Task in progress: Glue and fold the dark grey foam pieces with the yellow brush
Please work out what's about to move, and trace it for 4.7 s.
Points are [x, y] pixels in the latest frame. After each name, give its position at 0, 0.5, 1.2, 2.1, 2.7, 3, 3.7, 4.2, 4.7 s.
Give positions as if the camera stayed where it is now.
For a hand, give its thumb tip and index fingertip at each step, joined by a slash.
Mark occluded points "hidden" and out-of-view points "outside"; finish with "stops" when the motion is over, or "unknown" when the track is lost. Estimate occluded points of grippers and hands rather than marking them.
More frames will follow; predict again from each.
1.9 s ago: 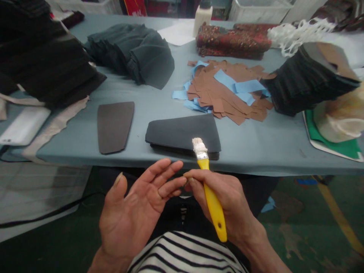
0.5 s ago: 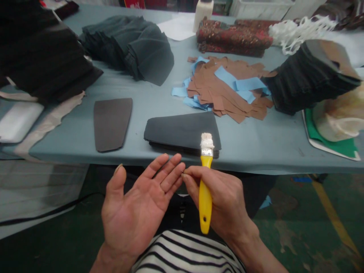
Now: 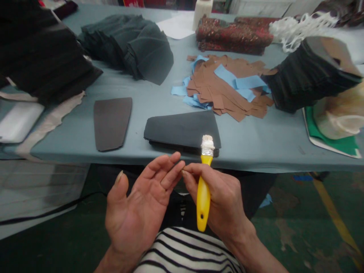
yellow-handled glue brush: [204, 184] [203, 182] [212, 178] [212, 183] [211, 184] [211, 183] [205, 185] [211, 184] [226, 188]
left hand: [124, 166]/[166, 159] [133, 188]/[171, 166] [133, 162]/[164, 159] [133, 163]/[165, 162] [126, 171]/[167, 164] [127, 178]/[170, 166] [143, 196]/[175, 169] [135, 188]/[171, 167] [168, 175]/[174, 167]
right hand: [186, 171]/[184, 176] [190, 170]/[188, 181] [185, 172]/[187, 167] [189, 174]/[188, 170] [189, 174]/[189, 174] [190, 174]/[188, 175] [190, 174]/[187, 176] [197, 175]/[193, 182] [203, 178]/[199, 178]

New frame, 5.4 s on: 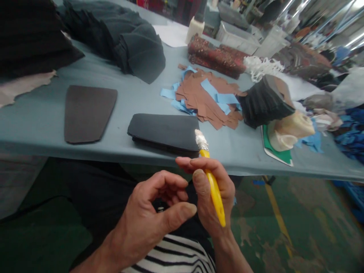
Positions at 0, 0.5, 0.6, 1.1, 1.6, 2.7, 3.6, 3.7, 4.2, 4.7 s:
yellow-handled glue brush: [211, 179] [211, 170] [215, 162] [208, 161] [214, 159] [209, 159] [196, 162] [196, 162] [193, 165] [195, 167]
right hand: [190, 170]/[189, 165] [203, 159]/[193, 163] [219, 150]/[198, 158] [217, 159]/[195, 163] [229, 155]/[202, 156] [229, 150]/[221, 153] [214, 152]/[203, 153] [216, 152]/[204, 154] [212, 156]/[202, 157] [208, 158]/[198, 159]

